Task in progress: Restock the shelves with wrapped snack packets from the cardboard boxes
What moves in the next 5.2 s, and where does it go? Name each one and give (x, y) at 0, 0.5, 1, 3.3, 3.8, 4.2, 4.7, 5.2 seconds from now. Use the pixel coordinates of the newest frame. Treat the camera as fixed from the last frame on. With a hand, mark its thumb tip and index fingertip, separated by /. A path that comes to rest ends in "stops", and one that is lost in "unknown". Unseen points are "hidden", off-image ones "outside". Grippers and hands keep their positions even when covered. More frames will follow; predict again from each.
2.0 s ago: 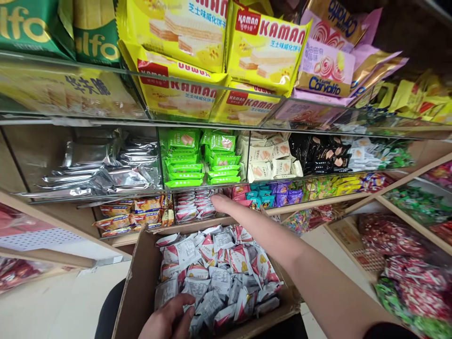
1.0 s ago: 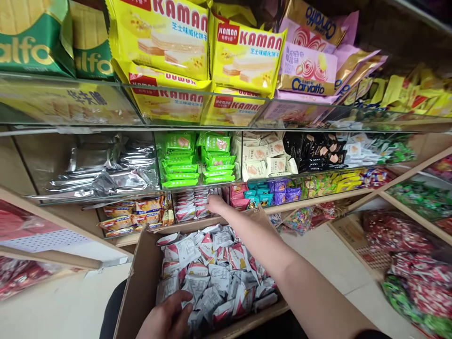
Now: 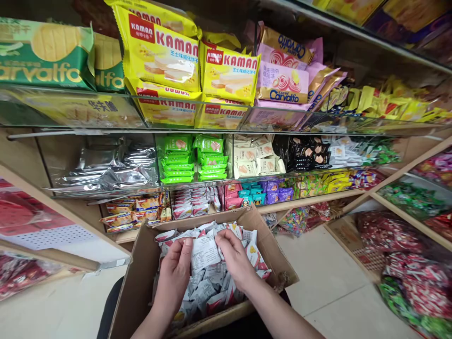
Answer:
white and red snack packet: (205, 251) (202, 263) (199, 253) hidden hidden hidden hidden hidden
left hand: (194, 240)/(198, 240) (185, 246)/(181, 264) (183, 242)/(197, 246) (184, 280)/(183, 273) unknown
right hand: (217, 237)/(215, 243) (222, 244)/(219, 252) (213, 265)/(219, 268) unknown

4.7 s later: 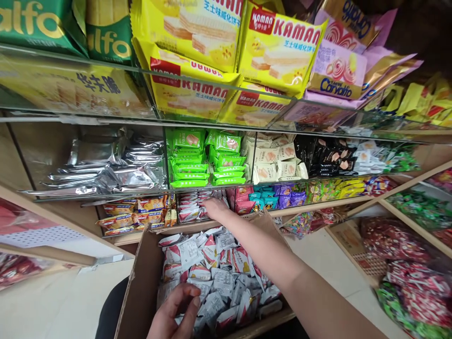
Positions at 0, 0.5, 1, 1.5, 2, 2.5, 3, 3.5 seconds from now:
white and red snack packet: hidden hidden (246, 259) (229, 274) (228, 291) (233, 327) (215, 286) (221, 207)
right hand: (200, 209)/(203, 205) (231, 262)/(233, 243) (247, 251)/(249, 253) (242, 251)/(243, 265) (247, 259)/(249, 279) (232, 282)/(230, 290) (220, 311)/(218, 301) (225, 207)/(227, 207)

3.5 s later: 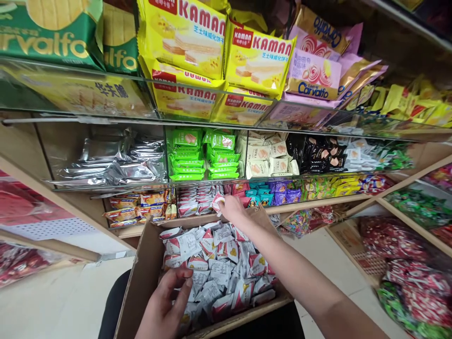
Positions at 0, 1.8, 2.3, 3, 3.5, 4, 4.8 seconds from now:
white and red snack packet: hidden (228, 247) (228, 247) (228, 247) (251, 259) (225, 263) (221, 267)
left hand: (193, 283)/(191, 276) (209, 209)/(211, 200) (210, 209)/(211, 200) (205, 206)/(204, 202) (222, 241)/(220, 232) (230, 264)/(224, 251) (209, 248)/(208, 262)
right hand: (222, 202)/(223, 203) (214, 206)/(214, 200) unknown

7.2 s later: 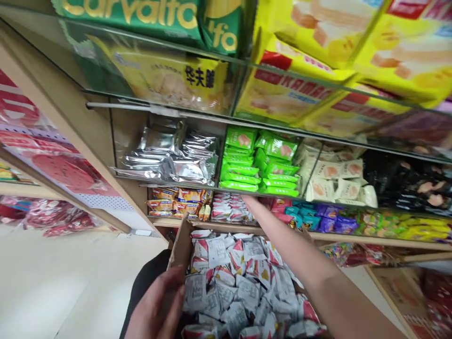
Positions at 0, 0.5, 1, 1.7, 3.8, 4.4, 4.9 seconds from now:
white and red snack packet: (218, 251) (218, 251) (218, 251) (247, 279) hidden hidden hidden

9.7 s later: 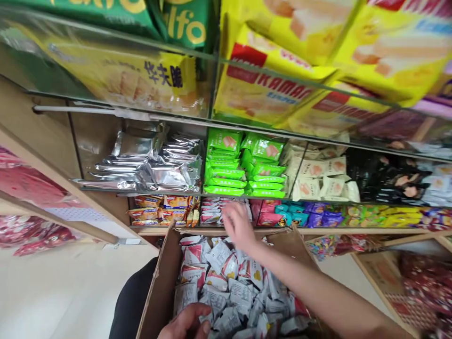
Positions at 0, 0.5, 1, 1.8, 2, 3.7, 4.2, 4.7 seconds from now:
white and red snack packet: (219, 255) (221, 249) (252, 274) (244, 293) (238, 297) hidden hidden hidden

